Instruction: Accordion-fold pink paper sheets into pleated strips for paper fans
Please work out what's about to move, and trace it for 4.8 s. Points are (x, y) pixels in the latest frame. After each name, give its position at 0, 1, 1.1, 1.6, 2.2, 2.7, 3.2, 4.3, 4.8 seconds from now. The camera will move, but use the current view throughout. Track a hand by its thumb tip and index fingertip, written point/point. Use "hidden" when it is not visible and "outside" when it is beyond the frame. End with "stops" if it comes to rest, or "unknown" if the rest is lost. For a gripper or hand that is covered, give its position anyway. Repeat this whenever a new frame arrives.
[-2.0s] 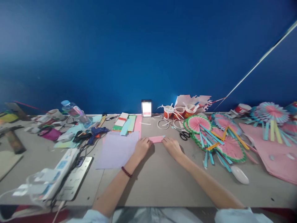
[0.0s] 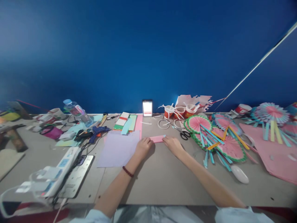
pink folded paper strip with light blue ends: (156, 139) (156, 139) (156, 139) (155, 139) (157, 140) (158, 141) (160, 144) (162, 147) (157, 150)
left hand: (152, 143)/(152, 143) (151, 150)/(153, 143) (153, 153)/(153, 143) (148, 146)/(150, 147) (150, 141)/(152, 143) (149, 138)/(149, 137) (148, 143)/(149, 140) (162, 145)/(160, 146) (155, 147)/(156, 150)
right hand: (165, 141)/(164, 142) (168, 147)/(163, 142) (168, 148)/(162, 142) (167, 144)/(165, 144) (163, 140)/(163, 141) (169, 138)/(168, 135) (171, 136)/(171, 135) (172, 134)/(165, 134) (165, 141)/(163, 141)

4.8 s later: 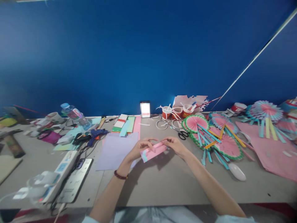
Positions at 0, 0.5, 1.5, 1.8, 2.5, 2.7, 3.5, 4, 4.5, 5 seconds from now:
pink folded paper strip with light blue ends: (154, 151) (155, 147) (155, 144) (155, 144) (156, 144) (156, 142) stops

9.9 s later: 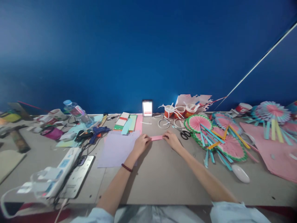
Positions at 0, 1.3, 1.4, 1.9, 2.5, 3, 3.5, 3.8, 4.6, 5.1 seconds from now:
left hand: (151, 140)/(151, 141) (145, 139)/(147, 139) (145, 139)/(147, 140) (144, 140)/(147, 141) (149, 144)/(151, 144) (153, 152)/(155, 141) (150, 143)/(152, 142) (150, 140)/(149, 142) (150, 139)/(148, 134) (147, 139)/(145, 136)
right hand: (163, 137)/(162, 138) (164, 139)/(163, 141) (164, 139)/(163, 141) (166, 142)/(163, 141) (165, 145)/(160, 139) (164, 146)/(157, 140) (163, 145)/(157, 140) (163, 143)/(159, 139) (164, 139)/(163, 140) (168, 140)/(168, 136)

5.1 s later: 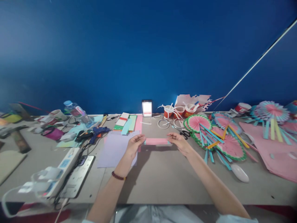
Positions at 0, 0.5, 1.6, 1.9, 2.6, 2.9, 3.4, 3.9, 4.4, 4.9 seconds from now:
left hand: (146, 139)/(144, 136) (145, 140)/(145, 138) (143, 139)/(144, 136) (152, 145)/(156, 142) (151, 140)/(151, 140) (146, 137)/(146, 139) (147, 139)/(146, 139) (148, 142)/(148, 140) (153, 144)/(152, 144) (159, 143)/(159, 143)

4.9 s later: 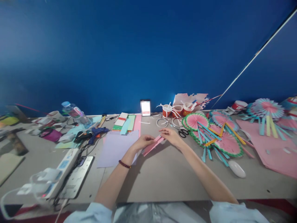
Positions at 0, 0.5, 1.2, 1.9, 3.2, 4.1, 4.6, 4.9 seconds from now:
pink folded paper strip with light blue ends: (154, 145) (155, 126) (155, 122) (155, 123) (160, 120) (156, 130) (156, 131) (157, 133)
left hand: (157, 142)/(157, 141) (157, 125)/(158, 124) (155, 124)/(155, 120) (155, 124)/(157, 121) (156, 126)/(156, 121) (151, 120)/(149, 124) (150, 118)/(150, 122) (151, 120)/(152, 123)
right hand: (161, 135)/(159, 131) (158, 124)/(157, 122) (158, 122)/(156, 120) (159, 123)/(158, 122) (169, 113)/(170, 114) (158, 129)/(155, 129) (155, 130)/(155, 131) (154, 129)/(154, 129)

